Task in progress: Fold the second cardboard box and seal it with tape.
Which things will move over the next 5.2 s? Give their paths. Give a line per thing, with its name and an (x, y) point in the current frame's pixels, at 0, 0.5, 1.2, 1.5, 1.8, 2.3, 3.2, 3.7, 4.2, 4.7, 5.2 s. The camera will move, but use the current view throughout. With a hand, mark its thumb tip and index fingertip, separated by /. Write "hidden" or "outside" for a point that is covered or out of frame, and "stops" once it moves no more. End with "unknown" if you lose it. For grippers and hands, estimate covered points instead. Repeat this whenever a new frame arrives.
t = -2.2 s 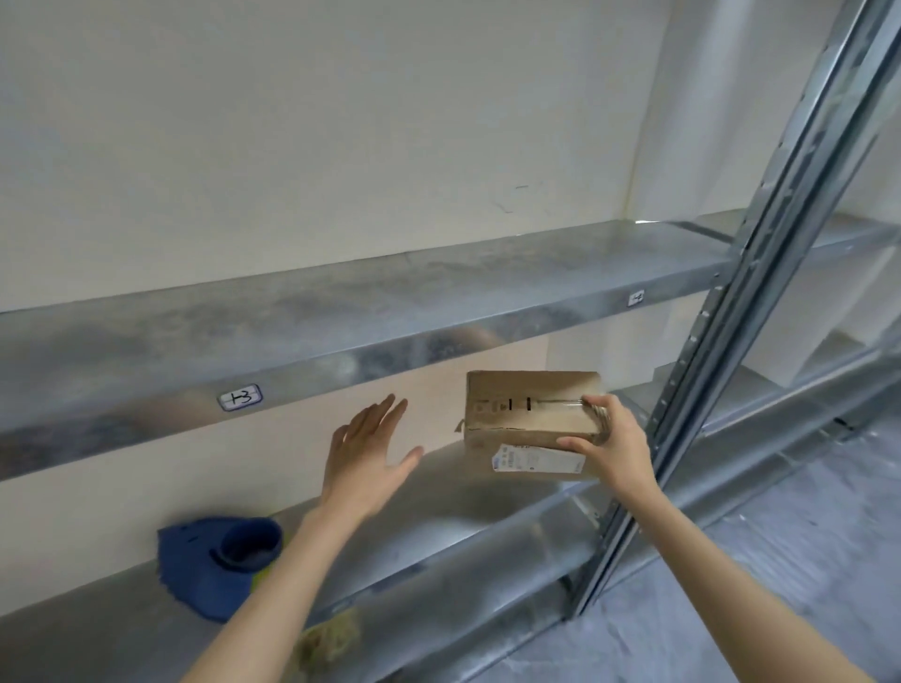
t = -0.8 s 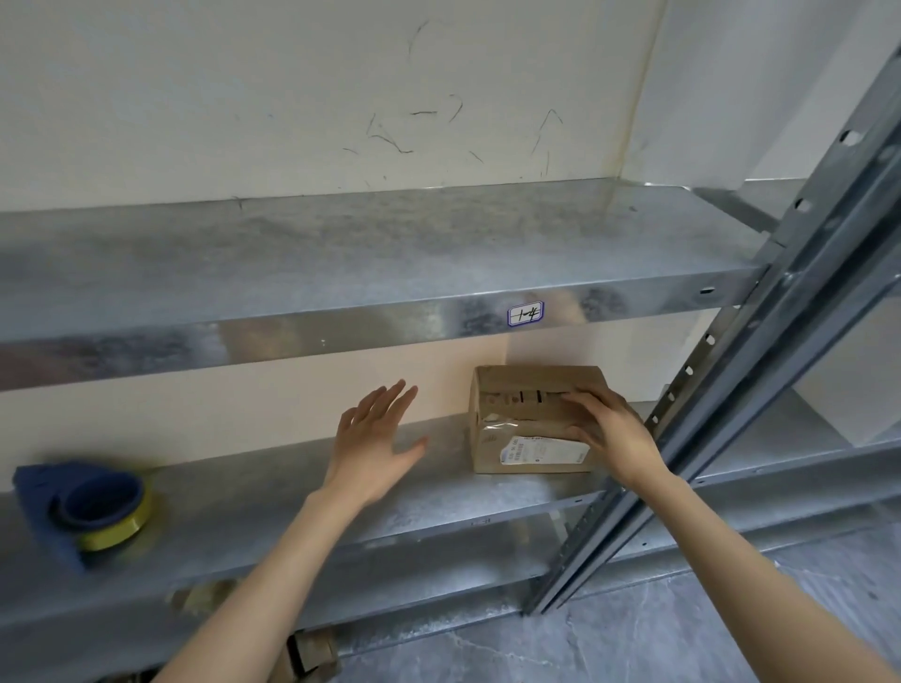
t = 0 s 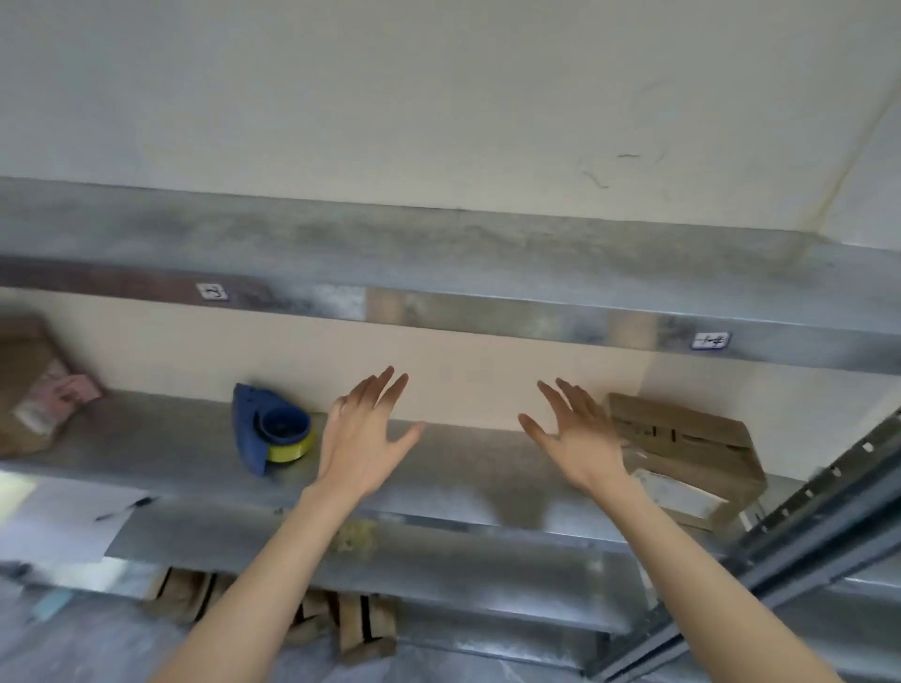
cardboard box with pink note: (35, 390) (35, 390) (35, 390) (35, 390) (35, 390) (90, 414) (161, 421) stops
left hand: (422, 421)/(402, 380) (140, 428)/(134, 384) outside outside outside outside (41, 400)/(50, 389) (38, 393)/(45, 375) (20, 418)/(26, 372) (17, 425)/(25, 372) (21, 428)/(27, 373)
right hand: (523, 414)/(542, 380) (264, 404)/(286, 367) (16, 386)/(47, 360) (11, 368)/(37, 348) (10, 367)/(32, 348) (35, 386)/(63, 366) (109, 402)/(124, 397) (116, 388)/(129, 402) (121, 379)/(137, 348) (134, 396)/(126, 375) (113, 392)/(123, 368)

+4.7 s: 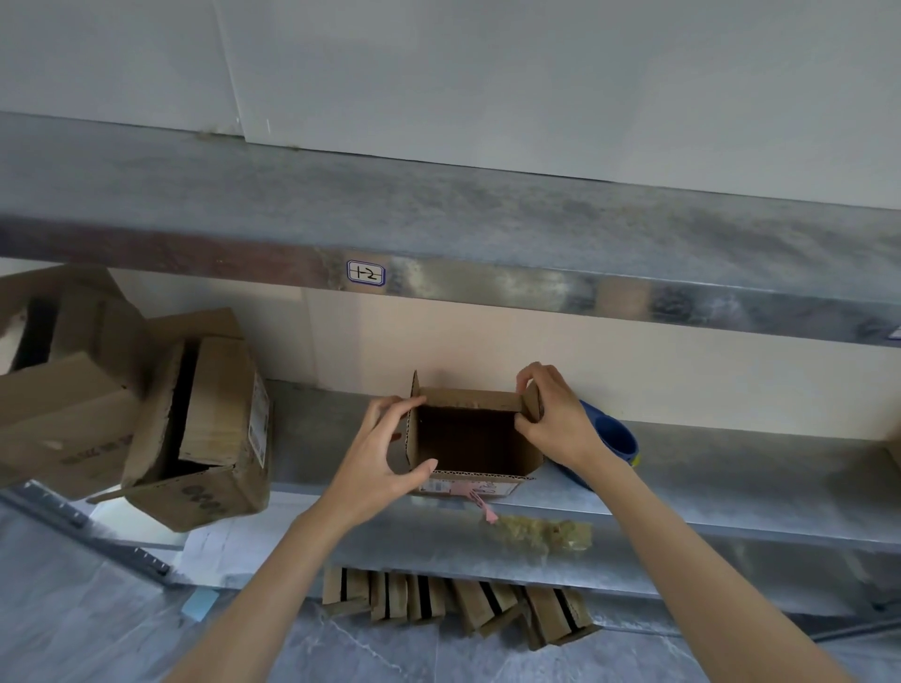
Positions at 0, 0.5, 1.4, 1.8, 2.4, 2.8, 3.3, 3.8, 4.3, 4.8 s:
blue tape dispenser: (611, 439) (611, 439) (611, 439) (611, 439) (611, 439) (580, 438) (577, 436) (583, 415) (496, 404) (492, 409)
left hand: (437, 461)/(428, 398) (439, 463)/(428, 398) (437, 445)/(421, 408) (430, 437)/(402, 389) (461, 445)/(451, 411) (463, 444)/(453, 415) (465, 445)/(455, 413) (469, 444)/(455, 407) (466, 446)/(443, 402) (463, 447)/(437, 404)
right hand: (518, 418)/(519, 397) (507, 416)/(502, 387) (481, 439)/(489, 380) (482, 431)/(501, 376) (515, 416)/(514, 410) (570, 453)/(580, 406) (573, 453)/(570, 394) (574, 435)/(573, 363) (484, 410)/(468, 369) (488, 422)/(465, 389)

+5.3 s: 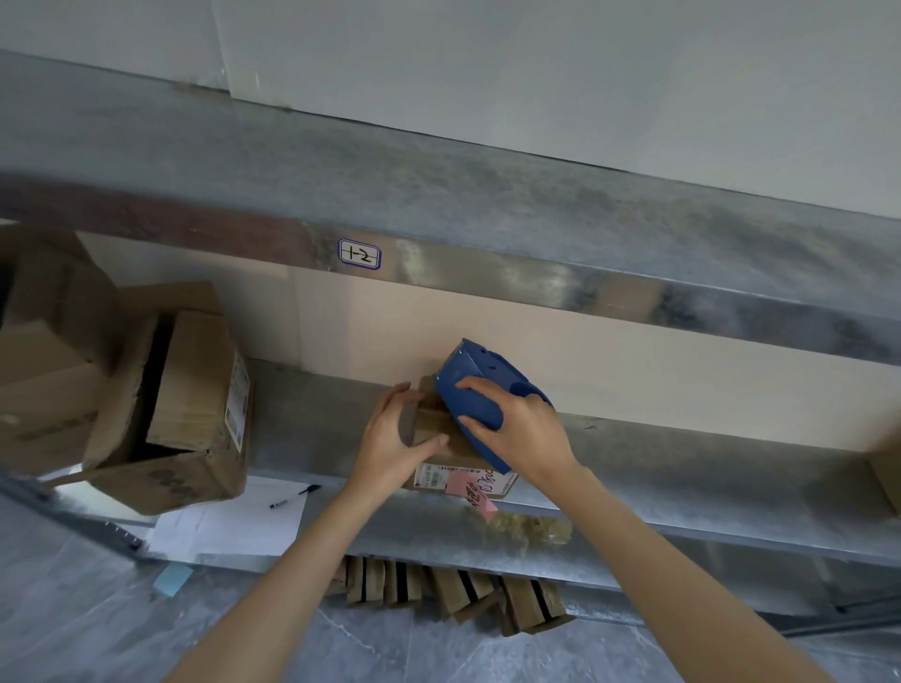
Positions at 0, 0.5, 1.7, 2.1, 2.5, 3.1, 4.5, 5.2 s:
blue tape dispenser: (489, 401) (508, 421) (534, 409) (570, 417) (580, 419) (565, 421) (557, 418) (556, 418)
left hand: (445, 436)/(427, 396) (421, 387)/(430, 361) (415, 363)/(427, 360) (378, 372)/(392, 362) (405, 393)/(391, 383) (419, 424)/(393, 401) (402, 413)/(405, 416) (409, 426)/(402, 410)
right hand: (462, 414)/(465, 382) (492, 437)/(474, 403) (514, 428)/(490, 397) (546, 436)/(520, 405) (551, 433)/(531, 400) (537, 430)/(523, 405) (531, 425)/(516, 405) (532, 427)/(515, 407)

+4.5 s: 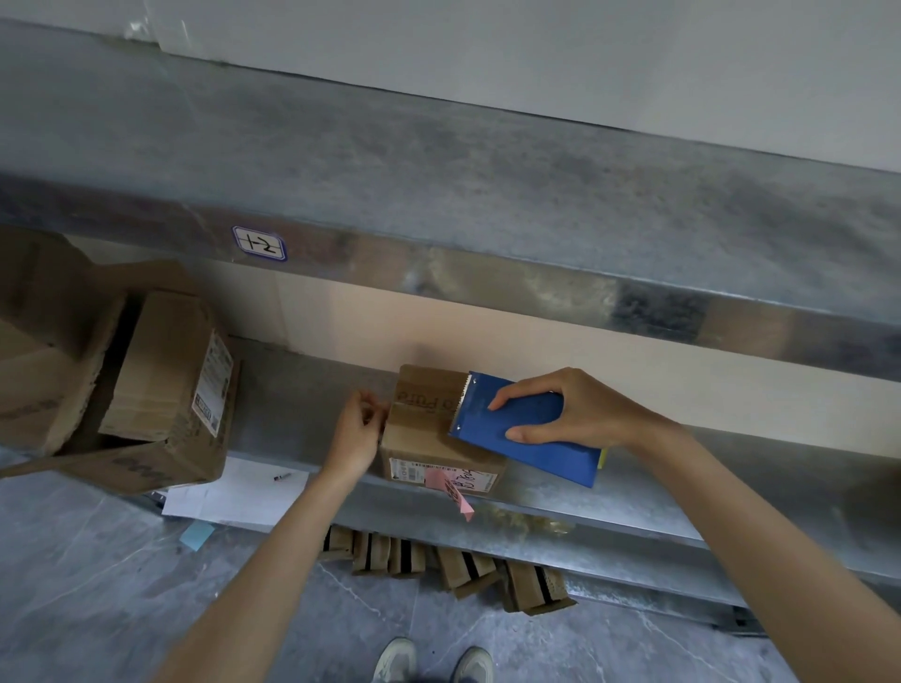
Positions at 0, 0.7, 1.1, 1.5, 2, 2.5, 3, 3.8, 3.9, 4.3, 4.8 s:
cardboard box with pink note: (439, 431) (437, 430) (438, 431) (441, 439) (451, 440) (459, 438) (467, 434) (470, 437) (468, 437) stops
blue tape dispenser: (528, 428) (527, 428) (528, 433) (532, 438) (545, 438) (589, 434) (650, 445) (625, 458) (616, 458) (592, 458) (575, 431)
left hand: (381, 403)/(383, 407) (389, 417)/(382, 399) (386, 420)/(377, 408) (421, 411)/(426, 373) (468, 464)/(426, 375) (464, 470)/(432, 375) stops
right hand: (506, 429)/(492, 406) (507, 432)/(490, 407) (509, 431)/(490, 408) (507, 425)/(490, 408) (516, 426)/(493, 409) (554, 420)/(529, 407) (610, 434)/(580, 420) (576, 446)/(554, 436) (563, 443)/(543, 433) (541, 445)/(524, 433) (551, 433)/(555, 395)

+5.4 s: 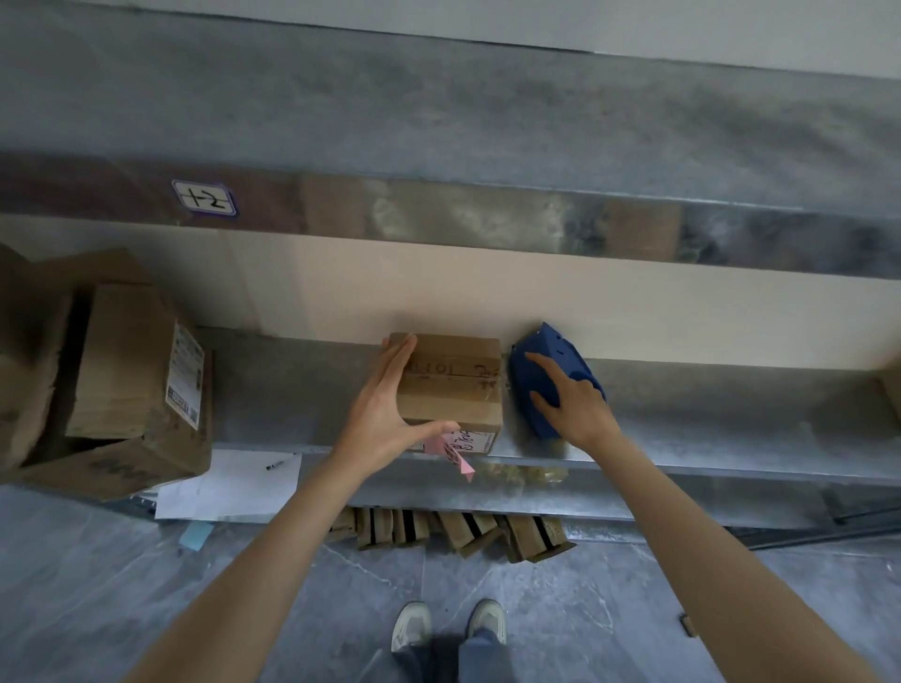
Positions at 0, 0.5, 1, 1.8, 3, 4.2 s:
cardboard box with pink note: (449, 393) (448, 392) (437, 390) (437, 393) (440, 391) (431, 389)
left hand: (460, 425)/(413, 331) (459, 421)/(411, 330) (459, 410)/(403, 332) (446, 413)/(424, 339) (454, 419)/(400, 330) (393, 398)/(370, 349)
right hand: (535, 392)/(531, 353) (541, 359)/(555, 314) (457, 360)/(458, 326) (440, 385)/(430, 345) (464, 357)/(491, 318) (454, 385)/(476, 343)

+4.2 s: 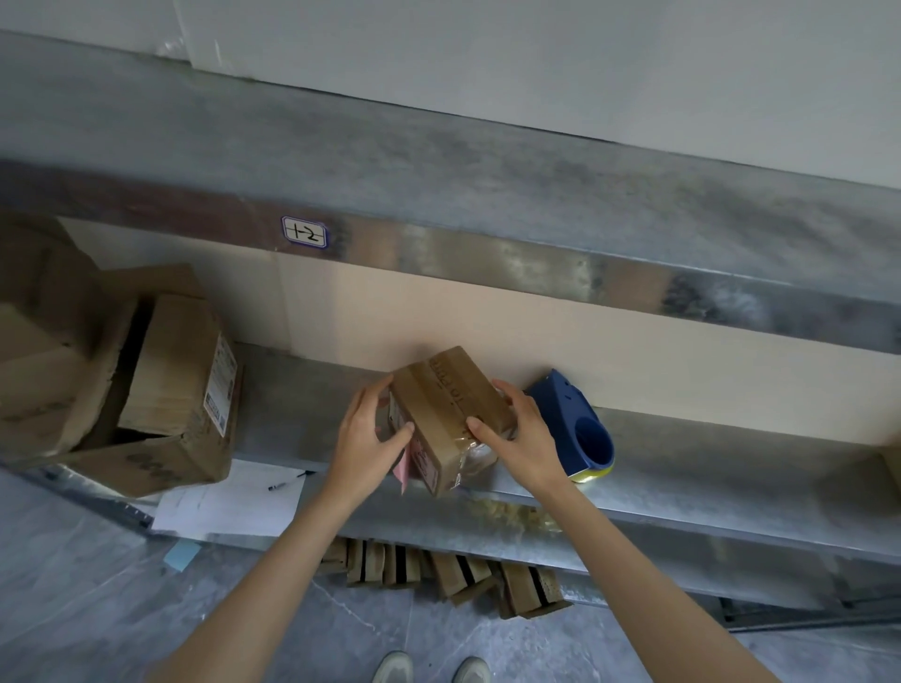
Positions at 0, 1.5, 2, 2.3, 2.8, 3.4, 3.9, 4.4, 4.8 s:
blue tape dispenser: (572, 427) (573, 427) (578, 428) (572, 428) (565, 438) (567, 444) (527, 476) (535, 504) (539, 528)
left hand: (412, 423)/(396, 375) (443, 424)/(400, 382) (437, 435)/(391, 393) (430, 441)/(392, 398) (427, 471)/(394, 418) (433, 463)/(407, 417) (435, 438)/(429, 398) (420, 450)/(452, 418) (437, 474)/(468, 464)
right hand: (471, 417)/(494, 379) (554, 448)/(557, 398) (550, 436)/(551, 382) (555, 445)/(553, 380) (549, 433)/(550, 380) (561, 408)/(550, 399) (509, 462)/(497, 429) (510, 503)/(490, 465) (513, 528)/(488, 497)

